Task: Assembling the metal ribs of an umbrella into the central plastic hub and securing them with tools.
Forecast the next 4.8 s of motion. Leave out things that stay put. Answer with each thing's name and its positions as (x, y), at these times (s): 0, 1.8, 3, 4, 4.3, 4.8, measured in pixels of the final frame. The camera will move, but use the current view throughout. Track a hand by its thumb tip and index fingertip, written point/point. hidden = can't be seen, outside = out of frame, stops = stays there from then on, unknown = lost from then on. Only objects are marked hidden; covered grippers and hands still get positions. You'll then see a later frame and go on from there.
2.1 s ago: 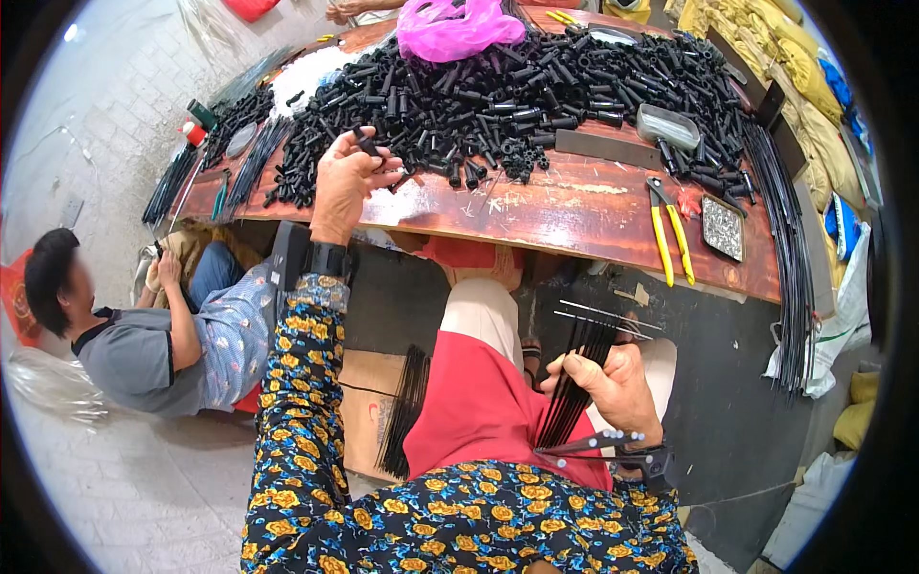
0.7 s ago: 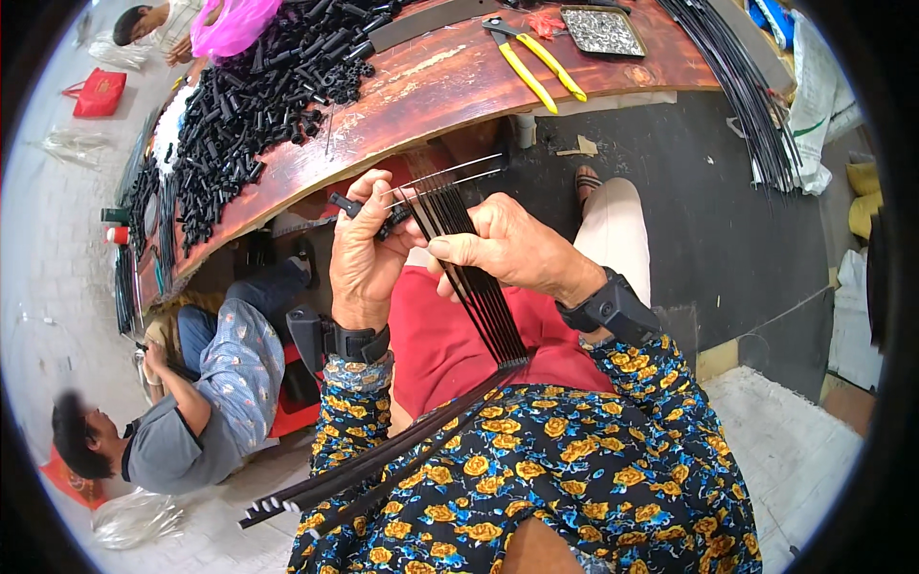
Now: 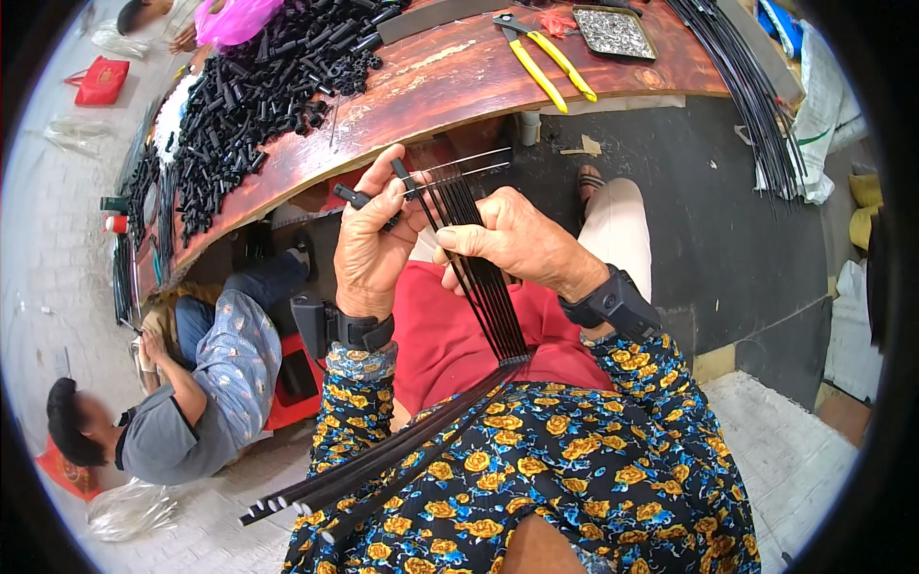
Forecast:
small black plastic hub: (405, 179) (405, 158) (406, 151) (405, 168) (401, 170) (397, 175)
black plastic runner sleeve: (353, 198) (359, 190) (355, 194) (359, 218) stops
left hand: (396, 189)/(397, 149) (403, 169)/(418, 158) (402, 164)/(409, 159) (389, 189)/(404, 174) (374, 188)/(394, 170) (379, 187)/(390, 150)
right hand: (441, 237)/(446, 261) (442, 230)/(463, 244) (438, 229)/(456, 240) (438, 221)/(433, 233) (431, 218)/(446, 244) (428, 219)/(445, 233)

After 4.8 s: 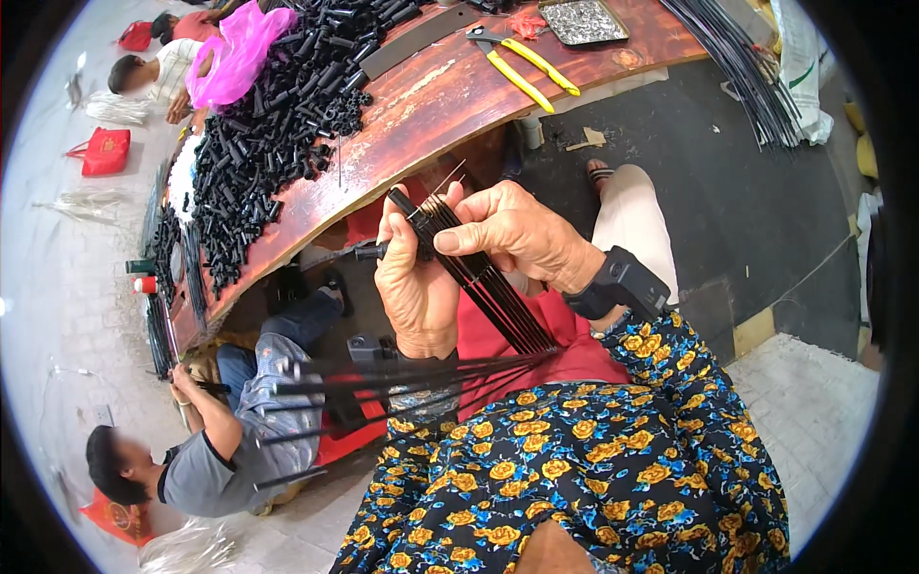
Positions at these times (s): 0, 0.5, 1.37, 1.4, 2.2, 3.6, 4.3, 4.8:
small black plastic hub: (405, 204) (406, 208) (424, 199) (426, 197) (431, 192) (417, 198) (421, 199) (424, 202)
black plastic runner sleeve: (372, 251) (370, 254) (382, 254) (384, 252) (371, 225) (396, 167) stops
left hand: (389, 219)/(395, 182) (389, 225)/(387, 187) (411, 225)/(398, 180) (417, 226)/(401, 180) (358, 218)/(367, 193) (385, 162)/(393, 145) (380, 163)/(399, 141) (378, 172)/(398, 142)
right hand: (439, 241)/(458, 251) (435, 236)/(446, 252) (442, 239)/(420, 197) (444, 237)/(423, 196) (451, 227)/(438, 205) (441, 233)/(423, 214) (443, 231)/(433, 227) (445, 231)/(433, 226)

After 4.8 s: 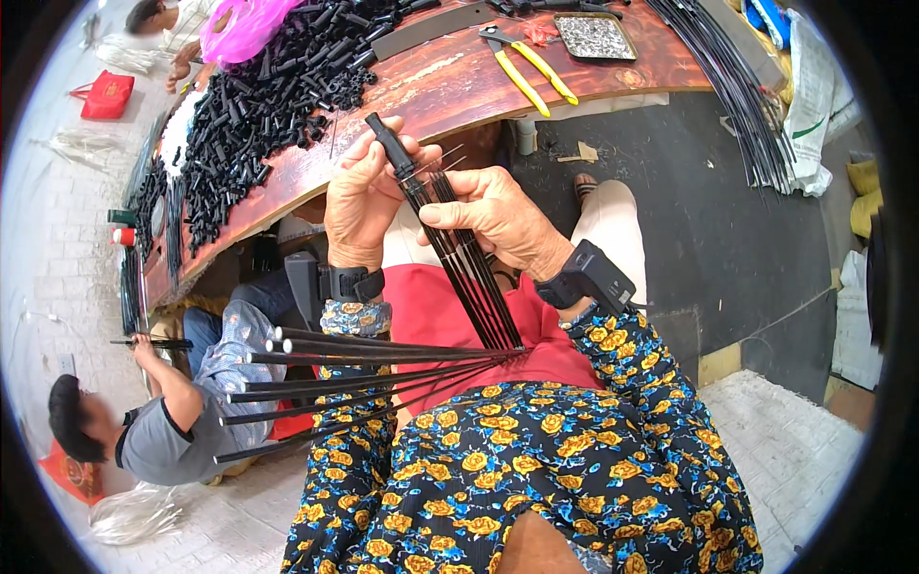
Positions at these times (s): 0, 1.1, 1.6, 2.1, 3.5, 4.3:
bundle of black umbrella ribs: (470, 270) (470, 266) (471, 266) (470, 267) (477, 261) (411, 249)
black plastic runner sleeve: (391, 146) (392, 149) (392, 147) (394, 150) (403, 141) (354, 140)
left hand: (372, 147)/(395, 121) (387, 153)/(389, 116) (389, 167)/(368, 105) (407, 197)/(393, 129) (360, 204)/(335, 153) (381, 172)/(367, 157)
right hand: (428, 212)/(416, 206) (429, 206)/(422, 202) (431, 205)/(421, 197) (432, 207)/(417, 195) (437, 206)/(419, 190) (384, 205)/(368, 174)

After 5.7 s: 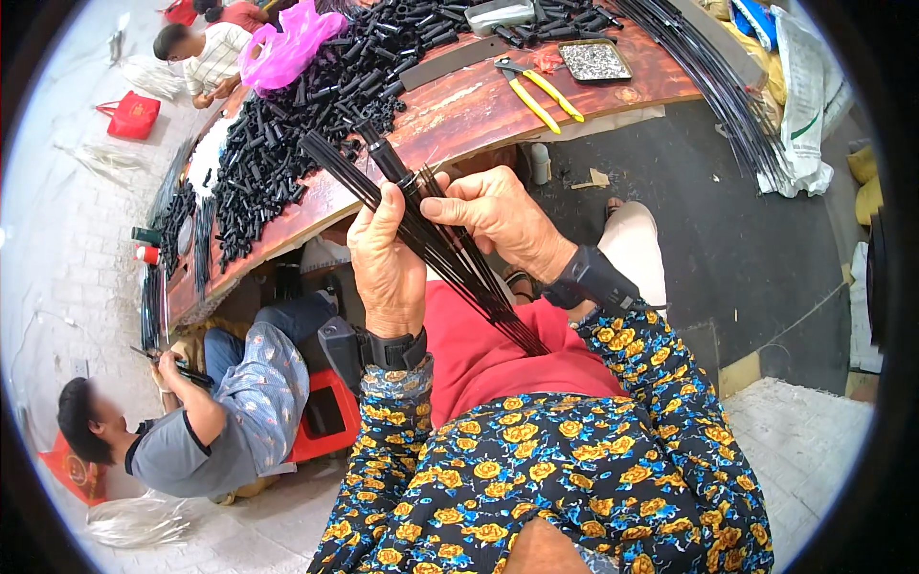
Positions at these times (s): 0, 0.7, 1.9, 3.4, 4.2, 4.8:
left hand: (387, 187)/(407, 178) (380, 179)/(404, 172) (372, 167)/(384, 162) (393, 164)/(398, 158) (395, 161)/(399, 157) (389, 165)/(406, 161)
right hand: (426, 200)/(443, 228) (421, 200)/(433, 222) (412, 199)/(430, 203) (425, 185)/(442, 212) (428, 186)/(436, 198) (426, 193)/(430, 203)

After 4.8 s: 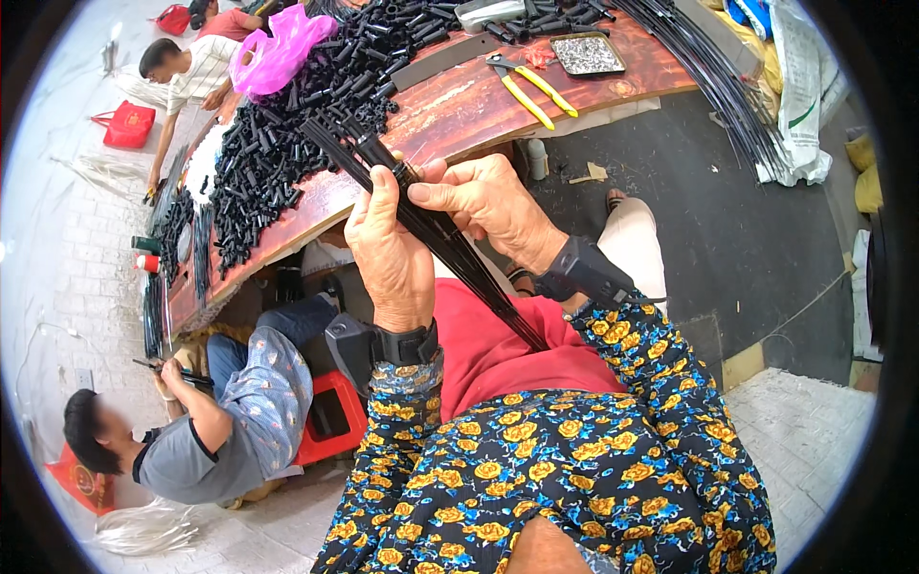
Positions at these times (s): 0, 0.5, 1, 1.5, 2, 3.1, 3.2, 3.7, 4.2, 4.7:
bundle of black umbrella ribs: (437, 235) (432, 230) (423, 238) (425, 240) (426, 247) (420, 250) (423, 255) (433, 255) (421, 245) (404, 240)
black plastic runner sleeve: (379, 152) (379, 152) (372, 170) (375, 179) (375, 189) (376, 206) (378, 210) (375, 199) (381, 205) (367, 198)
left hand: (378, 170)/(397, 165) (367, 173)/(398, 161) (355, 191)/(398, 171) (357, 194)/(405, 179) (356, 207)/(435, 181) (357, 229)/(415, 183) (362, 234)/(423, 187) (356, 224)/(416, 174) (362, 229)/(422, 181) (351, 216)/(411, 226)
right hand: (417, 196)/(422, 206) (417, 196)/(420, 201) (406, 210)/(410, 207) (415, 224)/(428, 213) (422, 247)/(426, 227) (414, 222)/(427, 230) (421, 216)/(439, 239) (437, 209)/(442, 200) (479, 182)/(487, 190) (517, 61)/(520, 80)

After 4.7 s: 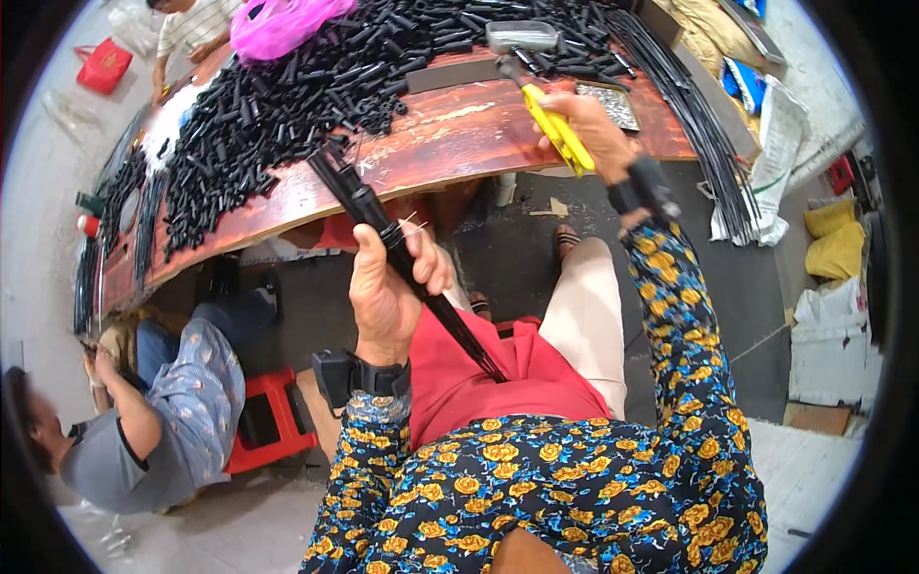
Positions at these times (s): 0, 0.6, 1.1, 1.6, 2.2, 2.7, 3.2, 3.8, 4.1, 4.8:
bundle of black umbrella ribs: (405, 264) (420, 265) (433, 264) (443, 266) (454, 266) (454, 266) (465, 258) (445, 264) (442, 263) (437, 264)
black plastic runner sleeve: (370, 210) (388, 203) (404, 208) (420, 225) (429, 229) (431, 225) (440, 212) (413, 209) stops
yellow-handled pliers: (547, 118) (482, 236) (504, 228) (525, 232) (546, 290) (538, 264) (546, 239) (509, 240) (506, 223) (504, 226)
left hand: (349, 227)/(414, 249) (362, 218)/(445, 205) (376, 225)/(458, 205) (477, 252)/(481, 222) (495, 287)/(501, 233) (380, 256)/(503, 229) (403, 204)/(511, 224) (375, 209)/(469, 197) (367, 214)/(467, 197) (365, 213)/(477, 203)
right hand: (541, 99)/(535, 116) (508, 256)/(491, 204) (519, 240)/(504, 209) (569, 246)/(547, 201) (571, 342)/(557, 335) (556, 319)/(577, 303) (579, 244)/(586, 227) (547, 256)/(534, 232) (539, 236)/(528, 184) (540, 229)/(531, 183)

